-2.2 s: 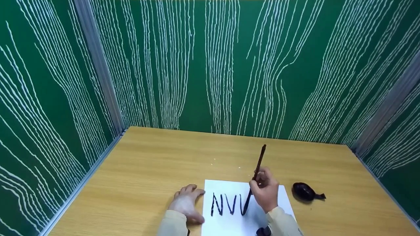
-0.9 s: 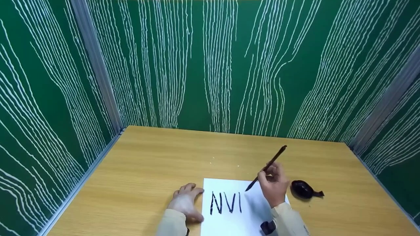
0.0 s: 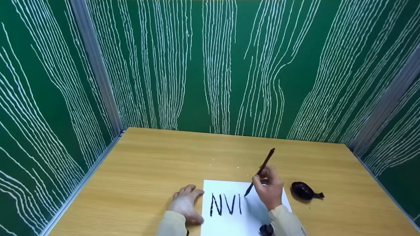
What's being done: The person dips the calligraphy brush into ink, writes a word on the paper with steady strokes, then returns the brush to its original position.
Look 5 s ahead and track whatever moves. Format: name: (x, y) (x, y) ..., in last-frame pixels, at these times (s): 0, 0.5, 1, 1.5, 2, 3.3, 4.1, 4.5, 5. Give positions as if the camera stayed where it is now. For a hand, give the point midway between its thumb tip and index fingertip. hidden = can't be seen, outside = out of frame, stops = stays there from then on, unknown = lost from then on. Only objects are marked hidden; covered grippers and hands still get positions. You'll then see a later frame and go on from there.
dark calligraphy brush: (260, 172) (258, 173) (258, 174) (258, 176) (258, 177) (268, 169) stops
right hand: (266, 171) (264, 172) (264, 173) (263, 174) (264, 175) (275, 168) stops

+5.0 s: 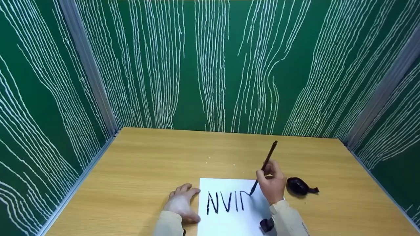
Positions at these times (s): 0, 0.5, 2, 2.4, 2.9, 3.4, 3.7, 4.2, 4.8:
dark calligraphy brush: (263, 168) (264, 170) (253, 174) (260, 171) (279, 168) (276, 168) (275, 168) (274, 169) (273, 171)
right hand: (270, 165) (269, 167) (259, 171) (267, 168) (286, 166) (282, 166) (281, 166) stops

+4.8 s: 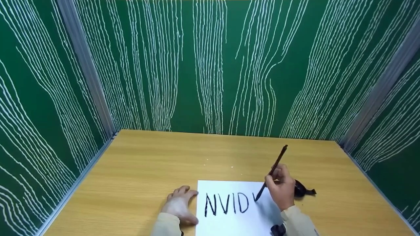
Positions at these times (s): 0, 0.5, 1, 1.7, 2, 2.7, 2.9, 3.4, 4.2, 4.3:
dark calligraphy brush: (271, 173) (270, 177) (270, 178) (282, 170) (281, 170) (279, 173) (279, 174) (275, 177) (274, 177) (279, 176)
right hand: (278, 171) (277, 173) (276, 175) (288, 169) (287, 169) (285, 171) (285, 172) (282, 174) (282, 174) (286, 173)

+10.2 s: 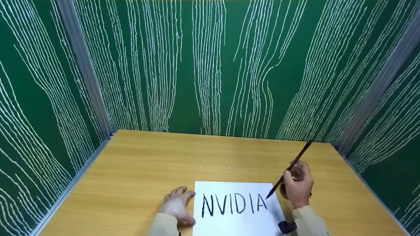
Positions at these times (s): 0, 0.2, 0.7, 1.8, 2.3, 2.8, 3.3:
dark calligraphy brush: (289, 170) (290, 166) (293, 161) (301, 162) (302, 170) (304, 180) (304, 183)
right hand: (296, 165) (298, 163) (300, 157) (310, 154) (308, 160) (310, 170) (310, 174)

